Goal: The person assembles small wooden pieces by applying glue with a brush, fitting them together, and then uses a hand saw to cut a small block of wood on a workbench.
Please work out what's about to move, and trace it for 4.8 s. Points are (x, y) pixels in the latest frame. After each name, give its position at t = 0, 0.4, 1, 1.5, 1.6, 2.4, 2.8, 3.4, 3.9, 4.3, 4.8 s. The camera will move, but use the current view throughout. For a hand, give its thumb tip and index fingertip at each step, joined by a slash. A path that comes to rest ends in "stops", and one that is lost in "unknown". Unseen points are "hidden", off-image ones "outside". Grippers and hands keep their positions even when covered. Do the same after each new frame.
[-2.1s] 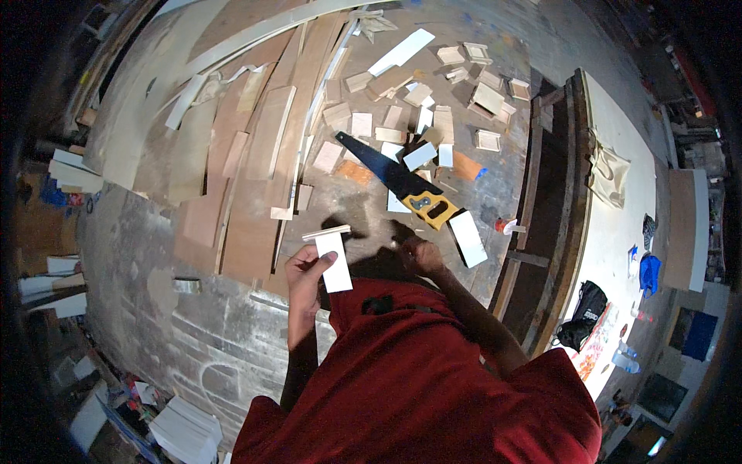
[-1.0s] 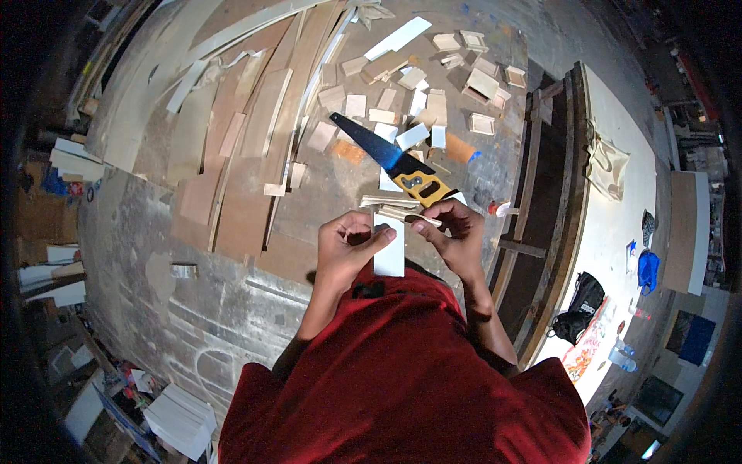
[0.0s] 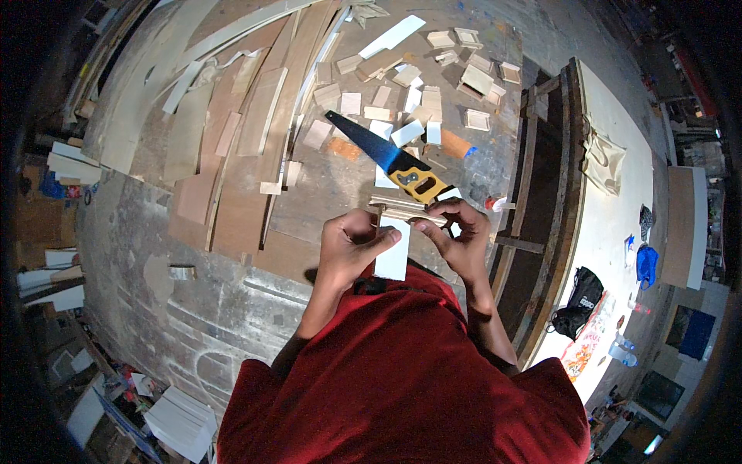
white panel with plywood end piece: (393, 241) (402, 240) (394, 225) (370, 232) (373, 233) (416, 212) (376, 200) (365, 196) (398, 199) (427, 206) (441, 217)
small plywood block: (414, 216) (421, 212) (460, 203) (416, 227) (413, 229) (416, 235) (417, 239) (408, 239) (420, 251) (455, 253) (473, 251)
left hand: (395, 235)/(385, 231) (405, 233)/(389, 231) (393, 221)/(396, 210) (351, 222)/(376, 208) (359, 228)/(381, 206) (405, 227)/(402, 203) (381, 210)/(373, 196) (368, 203)/(360, 195) (409, 215)/(392, 198) (435, 229)/(409, 209) (454, 246)/(421, 209)
right hand: (418, 226)/(431, 215) (425, 221)/(439, 211) (462, 217)/(473, 213) (417, 231)/(425, 228) (415, 235)/(423, 229) (432, 214)/(429, 204) (429, 220)/(431, 209) (420, 246)/(422, 235) (446, 242)/(451, 237) (467, 237)/(474, 233) (474, 236)/(483, 234)

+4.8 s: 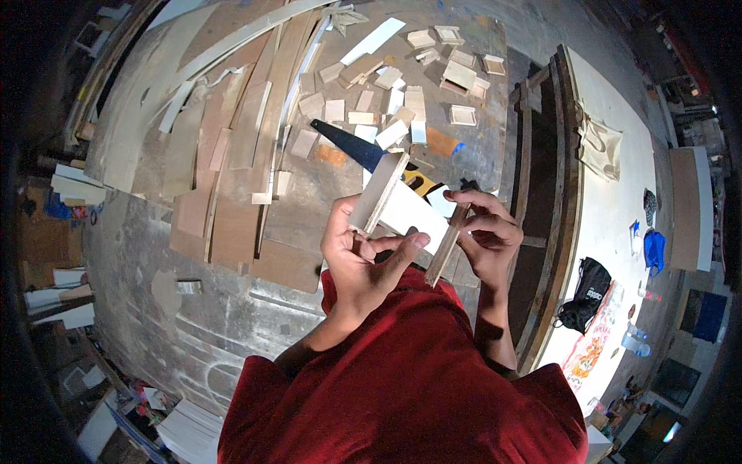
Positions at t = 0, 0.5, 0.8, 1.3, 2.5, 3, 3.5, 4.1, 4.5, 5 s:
left hand: (419, 237)/(382, 202) (419, 238)/(378, 203) (417, 235)/(375, 202) (420, 233)/(379, 200) (424, 227)/(379, 195) (428, 226)/(377, 194) (433, 230)/(380, 195) (434, 227)/(383, 192) (435, 223)/(387, 189) (436, 221)/(385, 186)
right hand: (448, 228)/(456, 225) (445, 232)/(453, 224) (445, 231)/(452, 223) (447, 231)/(458, 213) (444, 266)/(459, 198) (450, 271)/(473, 188) (445, 275)/(470, 192) (446, 273)/(469, 190) stops

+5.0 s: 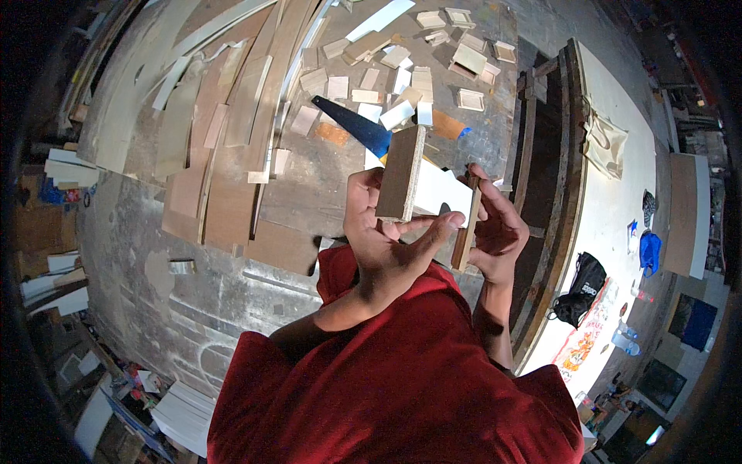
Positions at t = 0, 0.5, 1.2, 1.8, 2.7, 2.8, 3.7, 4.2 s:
white panel with plywood end piece: (429, 188) (428, 188) (418, 181) (400, 178) (360, 198) (361, 198) (354, 197) (354, 197)
small plywood block: (466, 223) (468, 223) (461, 221) (461, 215) (444, 249) (443, 253) (456, 245) (445, 239)
left hand: (454, 215)/(400, 172) (456, 215)/(402, 171) (445, 210)/(394, 171) (419, 199)/(380, 170) (362, 205)/(351, 190) (364, 206)/(350, 188) (447, 253)/(449, 241) (443, 232)/(449, 227)
right hand: (458, 263)/(485, 180) (459, 262)/(505, 169) (450, 261)/(462, 219) (458, 244)/(463, 220) (446, 248)/(447, 241) (444, 253)/(446, 248) (456, 248)/(458, 246) (471, 235)/(459, 232)

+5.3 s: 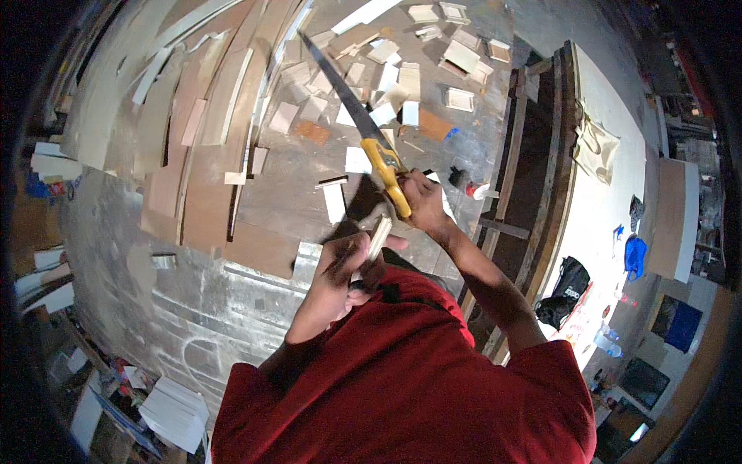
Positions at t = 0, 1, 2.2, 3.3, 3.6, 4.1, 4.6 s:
small plywood block: (378, 240) (475, 233) (474, 236) hidden hidden hidden hidden
hand saw with yellow handle: (366, 128) (493, 240) (484, 234) (491, 251) (496, 244) (501, 242) (501, 237)
left hand: (362, 232)/(395, 245) (471, 235)/(478, 231) (475, 218)/(485, 207) (479, 215)/(477, 206) (469, 213)/(472, 203) stops
right hand: (393, 197)/(397, 185) (489, 247)/(486, 251) (478, 241)/(474, 246) (481, 282)/(488, 274) (482, 274)/(484, 269) (490, 262)/(489, 262) (492, 266)/(491, 267)

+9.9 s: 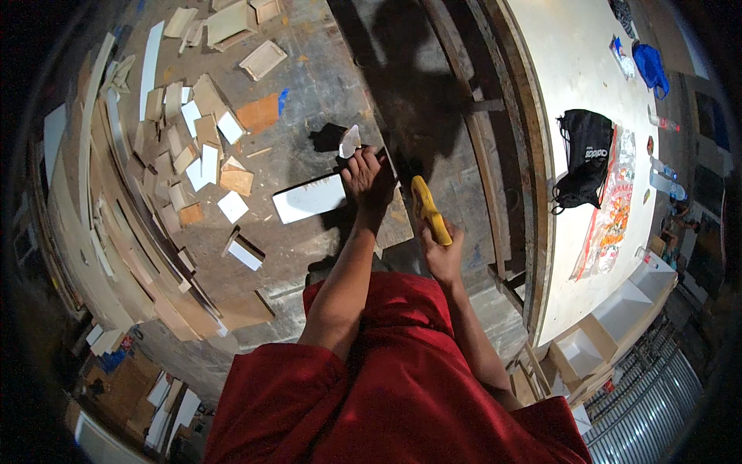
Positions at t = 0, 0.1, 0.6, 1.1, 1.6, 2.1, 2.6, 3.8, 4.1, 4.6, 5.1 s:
hand saw with yellow handle: (419, 191) (418, 192) (414, 191) (413, 183) (412, 195) (411, 192) (419, 204) (420, 218) (419, 209) (408, 195) (411, 201)
left hand: (381, 158)/(372, 150) (384, 156)/(371, 150) (388, 157)/(371, 148) (383, 156)/(371, 150) (377, 153)/(373, 154) (378, 158)/(373, 158) (375, 156)/(368, 158) (379, 160)/(372, 160) (379, 162)/(374, 161) (379, 163)/(372, 164) (383, 166)/(378, 165)
right hand: (423, 225)/(423, 225) (421, 226)/(422, 225) (419, 227)/(420, 220) (416, 217)/(420, 217) (413, 226)/(419, 229) (410, 221)/(416, 222) (423, 235)/(426, 240) (428, 252)/(432, 251) (421, 236)/(439, 232) (415, 234)/(420, 234) (413, 237)/(419, 238)

